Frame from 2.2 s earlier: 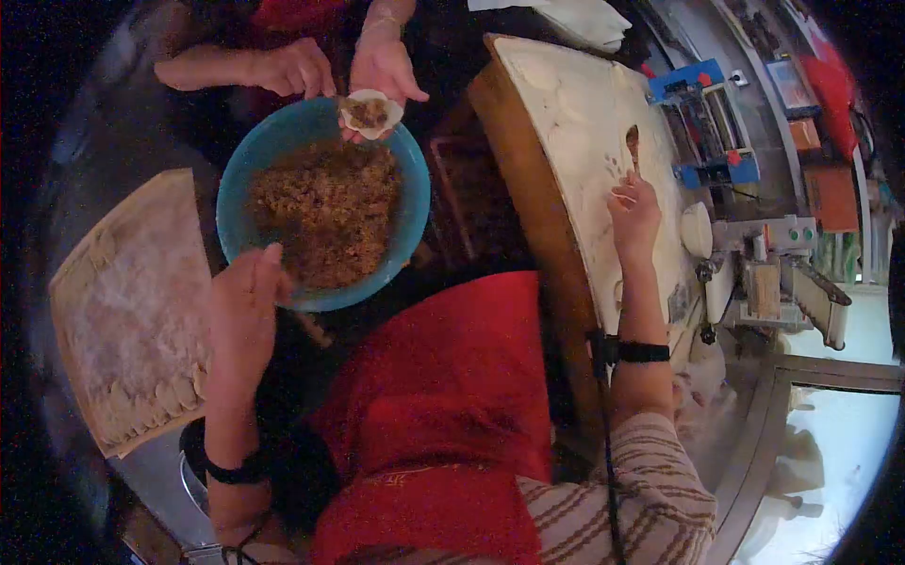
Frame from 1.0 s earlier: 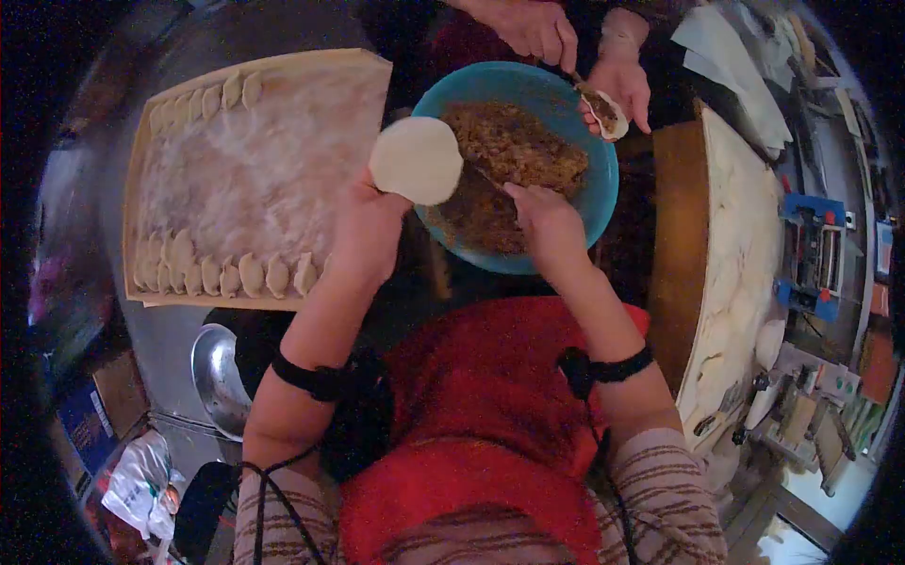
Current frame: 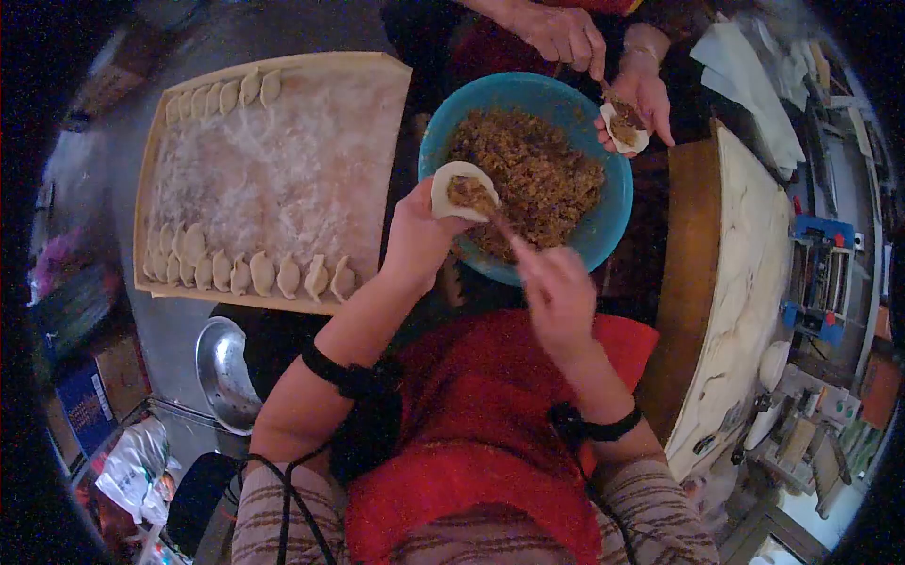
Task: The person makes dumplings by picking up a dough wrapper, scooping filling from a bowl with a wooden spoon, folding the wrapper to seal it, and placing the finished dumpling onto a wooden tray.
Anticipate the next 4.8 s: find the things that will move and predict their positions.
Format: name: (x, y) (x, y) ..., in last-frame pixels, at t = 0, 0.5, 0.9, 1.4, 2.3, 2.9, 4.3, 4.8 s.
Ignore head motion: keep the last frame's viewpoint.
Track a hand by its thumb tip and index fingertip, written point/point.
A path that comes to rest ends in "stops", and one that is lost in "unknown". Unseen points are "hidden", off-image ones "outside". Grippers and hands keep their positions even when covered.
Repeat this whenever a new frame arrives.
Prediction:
wooden spoon: (502, 225) (535, 219) (498, 235) (489, 271) (493, 297) (513, 217) (558, 190) (734, 228)
round dough wrapper: (464, 192) (429, 189) (421, 268) (440, 264) (418, 246) (513, 291) hidden (191, 237)
left hand: (467, 220)/(468, 179) (439, 214)/(431, 173) (429, 284)/(418, 251) (450, 278)/(438, 242) (437, 262)/(415, 219) (535, 300)/(525, 242) (274, 213)/(281, 192) (212, 235)/(195, 238)
right hand: (528, 266)/(524, 235) (557, 262)/(553, 239) (524, 251)/(516, 236) (534, 304)/(523, 283) (539, 316)/(522, 299) (527, 295)/(536, 264) (574, 244)/(551, 212) (722, 268)/(716, 252)

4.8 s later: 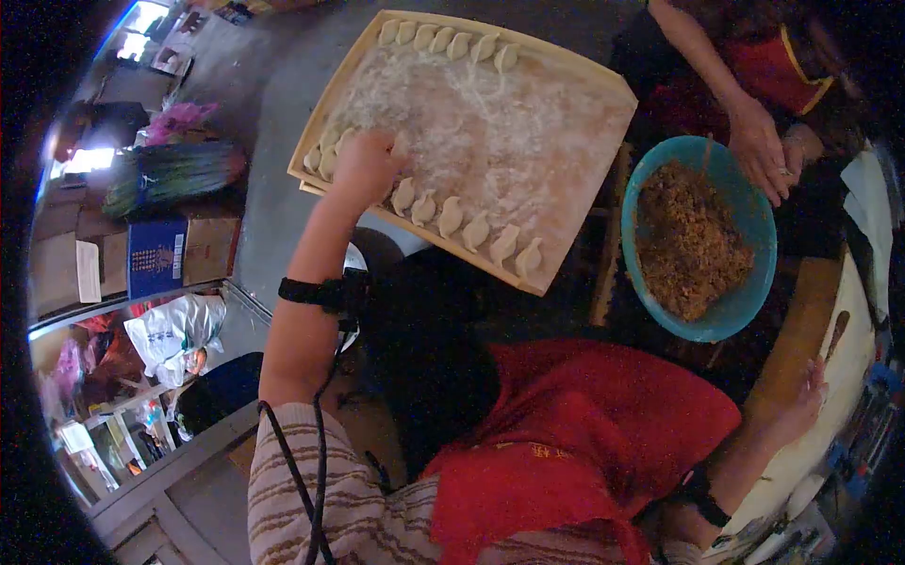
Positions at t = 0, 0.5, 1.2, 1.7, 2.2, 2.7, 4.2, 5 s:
wooden spoon: (833, 345) (836, 357) (849, 419) (836, 390) (860, 377) (705, 241) (674, 270) (725, 269)
round dough wrapper: hidden hidden hidden (801, 420) (824, 397) (653, 189) (651, 225) (654, 229)
left hand: (407, 160)/(385, 154) (405, 158)/(391, 153) (448, 122)/(444, 112) (712, 283)/(692, 276) (714, 294)/(729, 274) (657, 216)/(665, 178) (642, 242)/(660, 211) (653, 246)/(666, 212)
right hand: (814, 375)/(812, 362) (822, 397)/(820, 375) (828, 432)/(838, 425) (811, 412)/(825, 402) (831, 414)/(844, 403) (712, 277)/(711, 252) (689, 319)/(691, 296) (727, 318)/(735, 292)

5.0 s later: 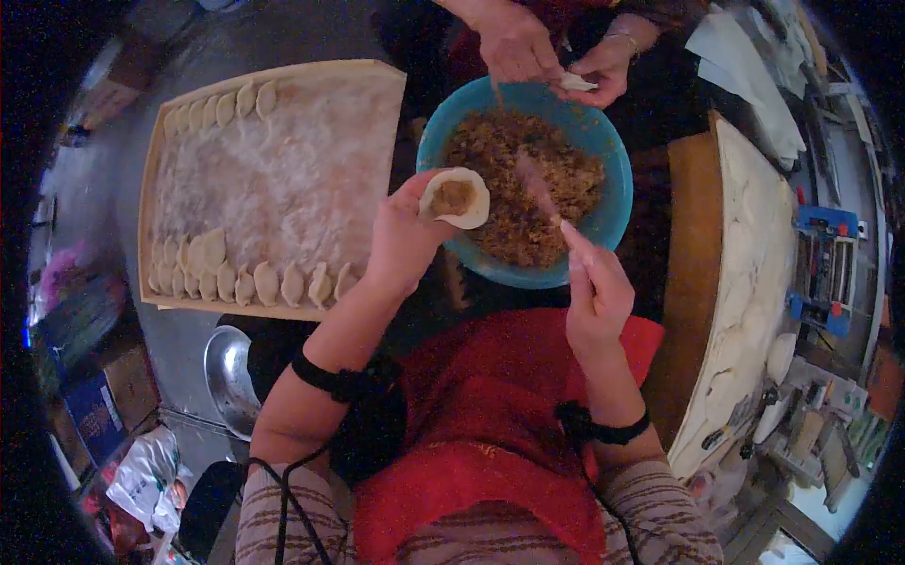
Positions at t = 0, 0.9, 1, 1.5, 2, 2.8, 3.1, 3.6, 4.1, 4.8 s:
wooden spoon: (549, 206) (534, 157) (512, 153) (431, 162) (539, 164) (729, 217) (768, 235) (767, 261) (766, 261) (789, 287)
round dough wrapper: (455, 199) (501, 245) (504, 250) (477, 264) (337, 202) (230, 248) hidden hidden hidden hidden
left hand: (458, 219)/(459, 177) (501, 233)/(511, 244) (498, 230)/(514, 247) (465, 240)/(502, 238) (289, 180)/(341, 208) (228, 252)/(224, 231) (215, 223)/(211, 215) (518, 206)/(489, 223) (542, 219)/(524, 234) (519, 218)/(513, 219)
right hand: (574, 257)/(571, 226) (511, 254)/(514, 203) (515, 252)/(507, 196) (488, 237)/(455, 216) (572, 218)/(536, 193) (688, 262)/(663, 234) (751, 276)/(754, 262) (746, 290)/(757, 275) (744, 292)/(756, 277) (775, 305)/(784, 296)

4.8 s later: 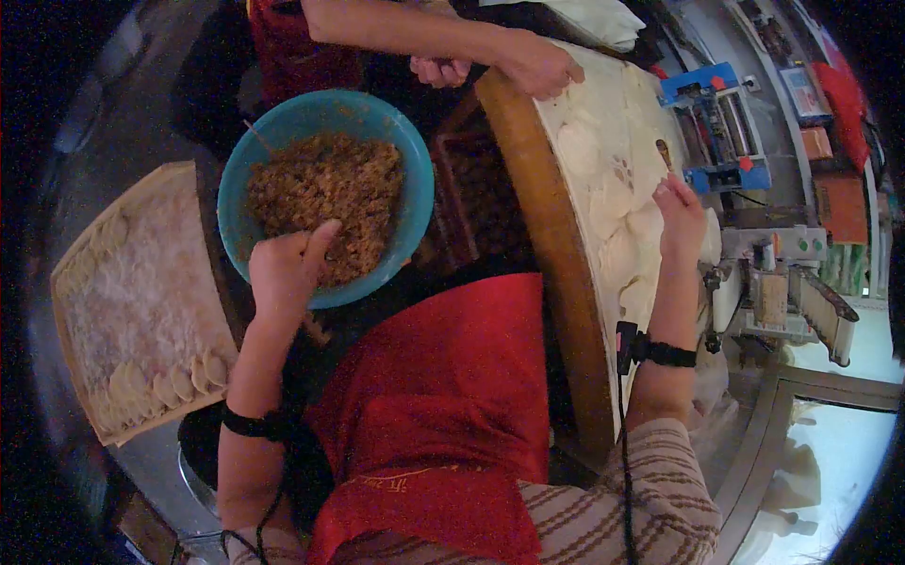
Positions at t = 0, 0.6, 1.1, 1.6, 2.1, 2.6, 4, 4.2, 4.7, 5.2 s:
wooden spoon: (667, 162) (507, 178) (318, 227) (306, 247) (295, 235) (267, 268) (224, 213) (206, 201) (176, 239) (251, 208)
round dough wrapper: hidden (419, 216) (227, 242) (216, 240) (254, 246) (269, 243) (282, 276) (278, 275) (274, 298) hidden
left hand: (312, 241)/(312, 243) (310, 241)/(312, 216) (211, 265)/(209, 235) (195, 258)/(190, 223) (240, 266)/(229, 233) (254, 272)/(244, 231) (253, 277)/(268, 265) (236, 271)/(259, 271) (227, 286)/(259, 285) (130, 313)/(140, 303)
right hand: (659, 189)/(668, 175) (473, 202)/(480, 143) (341, 237)/(330, 220) (321, 246)/(312, 242) (336, 245)/(324, 233) (318, 284)/(292, 269) (256, 282)/(249, 249) (235, 291)/(219, 240) (224, 280)/(206, 269) (287, 232)/(269, 213)

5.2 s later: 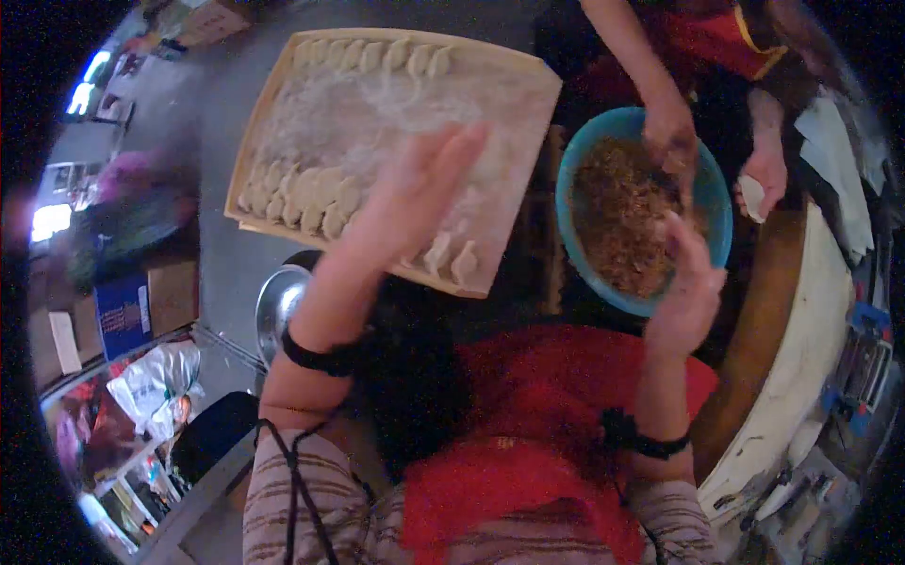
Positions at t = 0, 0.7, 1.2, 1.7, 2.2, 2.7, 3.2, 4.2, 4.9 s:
wooden spoon: (672, 205) (828, 325) (818, 354) (828, 325) (683, 222) (647, 203) (641, 204) (652, 243) (648, 224)
round dough wrapper: hidden hidden (783, 381) (793, 352) (636, 277) (610, 257) (607, 257) (609, 260) (614, 260)
left hand: (478, 154)/(478, 153) (368, 190)/(358, 183) (640, 229)/(619, 233) (679, 303)/(693, 273) (644, 261)/(640, 256) (627, 238)/(615, 239) (622, 241)/(608, 244) (614, 254)/(613, 237) (617, 258)/(618, 244)
right hand: (702, 258)/(673, 218) (808, 356)/(810, 344) (790, 378)/(805, 363) (805, 368)/(818, 350) (660, 288)/(676, 256) (636, 260)/(646, 234) (629, 263)/(639, 233) (640, 269)/(651, 241) (641, 275)/(653, 258)

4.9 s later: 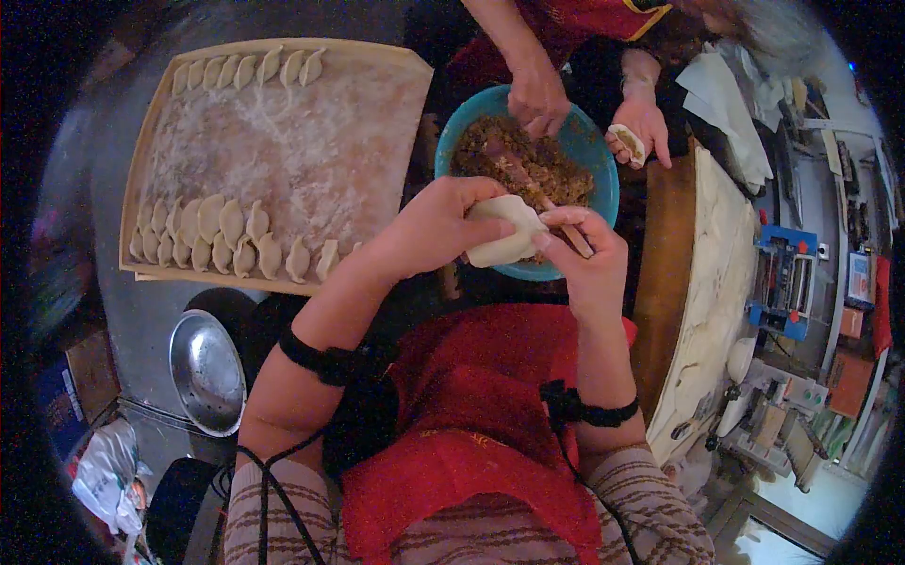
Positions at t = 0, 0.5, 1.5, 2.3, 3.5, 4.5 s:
wooden spoon: (533, 191) (567, 158) (513, 240) (527, 216) (560, 173) (505, 125)
round dough wrapper: (505, 232) (527, 211) (444, 163) (435, 163) (483, 186) (513, 218)
left hand: (508, 229)/(506, 215) (528, 242)/(538, 239) (460, 175)/(464, 146) (444, 183)/(445, 150) (486, 207)/(492, 167) (505, 198)/(518, 212)
right hand: (535, 240)/(544, 221) (569, 219)/(580, 199) (526, 242)/(517, 236) (559, 228)/(546, 222) (565, 242)/(568, 208) (526, 208)/(509, 166)

